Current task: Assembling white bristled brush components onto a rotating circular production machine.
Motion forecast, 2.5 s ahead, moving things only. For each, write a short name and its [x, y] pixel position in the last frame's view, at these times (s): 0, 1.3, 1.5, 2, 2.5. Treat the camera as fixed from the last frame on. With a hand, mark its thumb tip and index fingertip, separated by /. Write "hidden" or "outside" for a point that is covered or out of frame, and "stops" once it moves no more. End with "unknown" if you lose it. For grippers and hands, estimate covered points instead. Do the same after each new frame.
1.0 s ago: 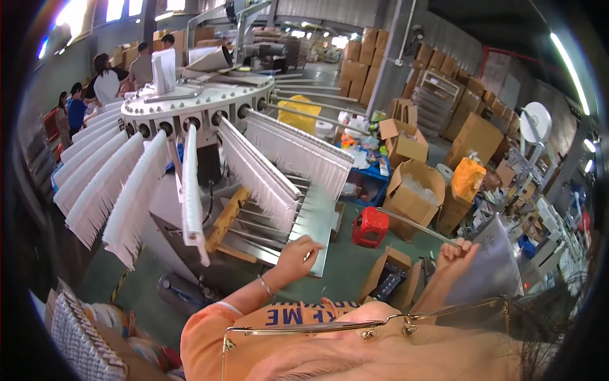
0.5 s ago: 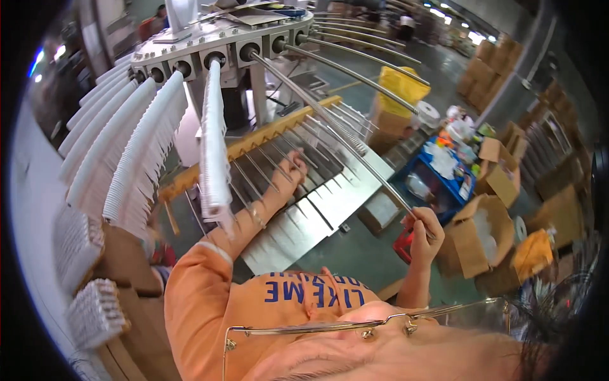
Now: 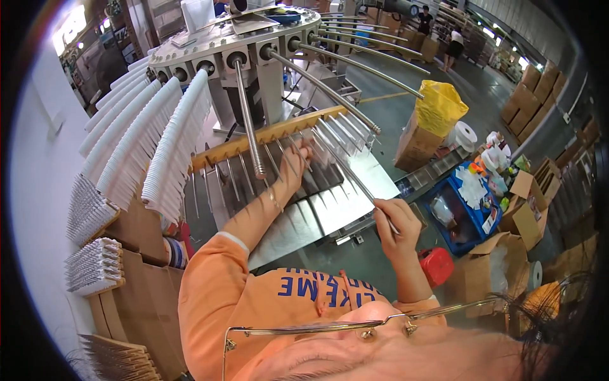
thin metal rod: [354, 179] [364, 156] [376, 177] [386, 259] [318, 309]
white bristled brush strip: hidden [357, 162] [369, 182] [375, 266] [303, 318]
left hand: [309, 150]/[315, 144] [322, 149]/[325, 119] [329, 165]/[339, 134] [349, 228]/[359, 216] [281, 247]/[292, 248]
right hand: [382, 213]/[381, 205] [399, 197]/[394, 190] [417, 220]/[411, 212] [431, 291]/[433, 286] [367, 373]/[372, 370]

